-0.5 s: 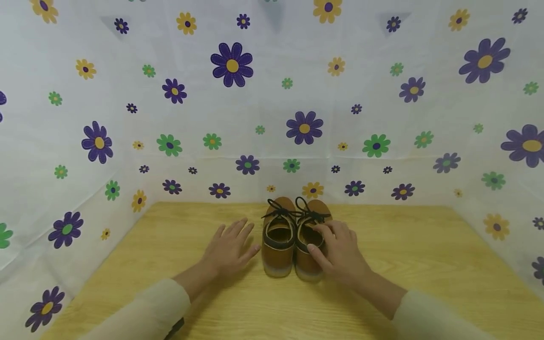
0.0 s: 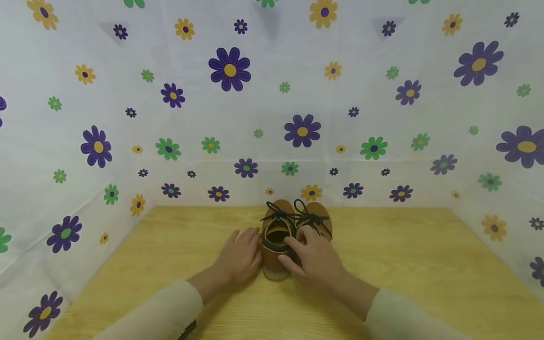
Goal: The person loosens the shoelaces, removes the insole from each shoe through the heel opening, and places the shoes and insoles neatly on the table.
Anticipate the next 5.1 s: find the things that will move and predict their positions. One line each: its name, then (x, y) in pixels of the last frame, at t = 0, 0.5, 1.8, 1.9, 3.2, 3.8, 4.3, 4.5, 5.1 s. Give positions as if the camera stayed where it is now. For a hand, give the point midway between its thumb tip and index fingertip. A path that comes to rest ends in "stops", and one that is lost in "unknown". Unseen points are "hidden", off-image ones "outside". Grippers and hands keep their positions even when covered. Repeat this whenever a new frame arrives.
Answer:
brown leather shoe with dark laces: (278, 241) (279, 241) (308, 240) (311, 240) (353, 237) (366, 237) (381, 237) (385, 237) (402, 235)
brown leather shoe with dark laces: (314, 236) (315, 235) (346, 235) (349, 235) (393, 234) (412, 235) (427, 235) (431, 235) (443, 231)
left hand: (254, 237) (256, 239) (263, 239) (266, 239) (275, 236) (271, 233) (283, 232) (290, 231) (312, 234)
right hand: (275, 243) (275, 250) (304, 248) (306, 247) (345, 242) (362, 240) (376, 240) (380, 239) (395, 237)

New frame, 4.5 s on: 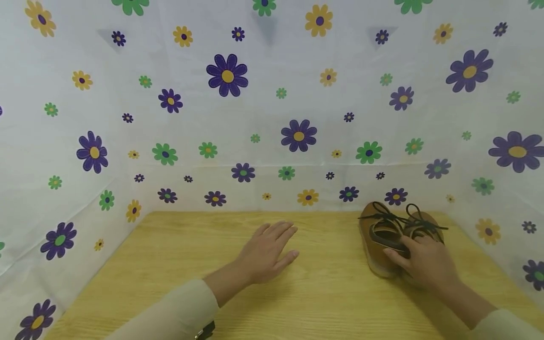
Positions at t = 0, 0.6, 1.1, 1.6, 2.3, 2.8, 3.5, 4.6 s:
brown leather shoe with dark laces: (382, 240) (398, 238) (406, 238) (414, 240) (413, 239) (412, 241) (396, 245) (382, 255)
brown leather shoe with dark laces: (426, 238) (438, 234) (446, 232) (454, 234) (458, 241) stops
left hand: (287, 235) (309, 237) (321, 239) (325, 242) (331, 245) (341, 246) (350, 252) (356, 254)
right hand: (377, 242) (391, 240) (402, 237) (412, 237) (407, 241) (399, 247) (383, 250) (386, 241)

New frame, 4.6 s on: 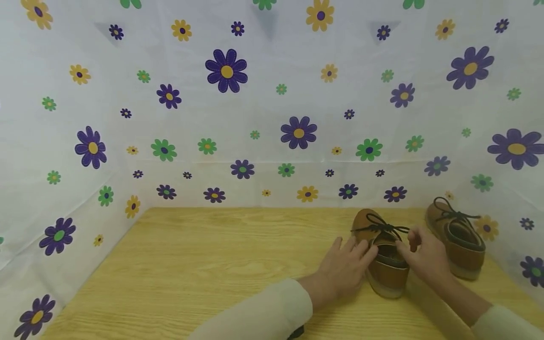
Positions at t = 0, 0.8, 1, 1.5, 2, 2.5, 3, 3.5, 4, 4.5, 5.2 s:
brown leather shoe with dark laces: (381, 252) (382, 253) (381, 254) (378, 253) (375, 254) (360, 253) (347, 251) (328, 250) (317, 252) (302, 254) (299, 256)
left hand: (354, 251) (358, 235) (355, 236) (347, 250) (346, 246) (332, 247) (320, 243) (302, 242) (289, 244) (276, 246) (264, 233)
right hand: (385, 238) (385, 245) (384, 244) (378, 244) (376, 241) (361, 244) (349, 244) (331, 244) (319, 246) (306, 249) (312, 239)

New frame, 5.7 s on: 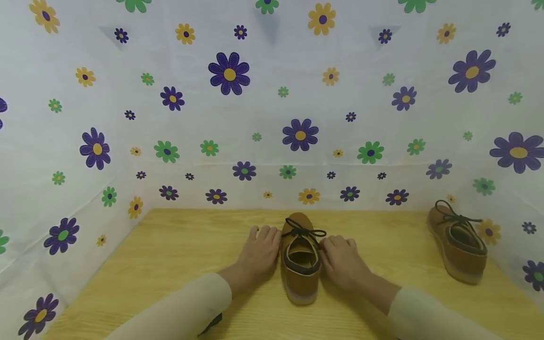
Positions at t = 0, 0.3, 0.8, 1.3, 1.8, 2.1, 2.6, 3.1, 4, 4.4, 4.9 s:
left hand: (268, 235) (272, 236) (271, 239) (271, 240) (270, 243) (270, 244) (269, 244) (269, 245) (267, 249) (267, 244) (272, 236)
right hand: (309, 243) (312, 244) (315, 246) (315, 248) (315, 249) (315, 250) (316, 253) (317, 255) (317, 259) (315, 253) (308, 241)

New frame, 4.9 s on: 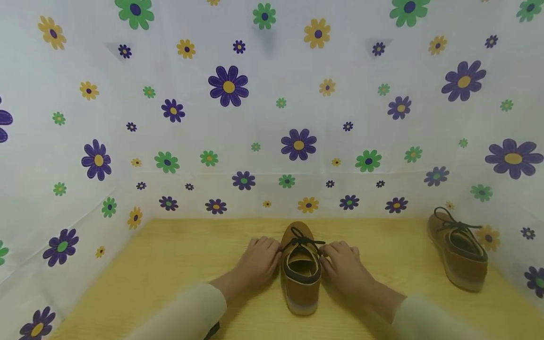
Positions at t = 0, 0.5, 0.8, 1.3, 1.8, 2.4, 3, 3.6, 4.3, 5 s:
left hand: (272, 245) (271, 248) (270, 248) (270, 250) (269, 251) (268, 254) (267, 256) (266, 256) (272, 245) (272, 246)
right hand: (307, 249) (310, 257) (312, 257) (315, 259) (316, 262) (316, 266) (315, 269) (315, 271) (308, 251) (309, 255)

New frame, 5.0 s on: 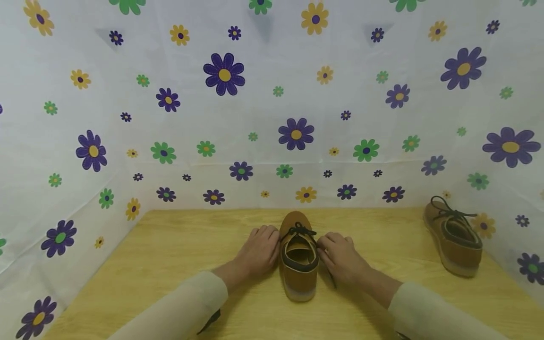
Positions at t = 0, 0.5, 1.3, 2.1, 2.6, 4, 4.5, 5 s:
right hand: (306, 245) (308, 246) (309, 248) (317, 244) (314, 248) (316, 253) stops

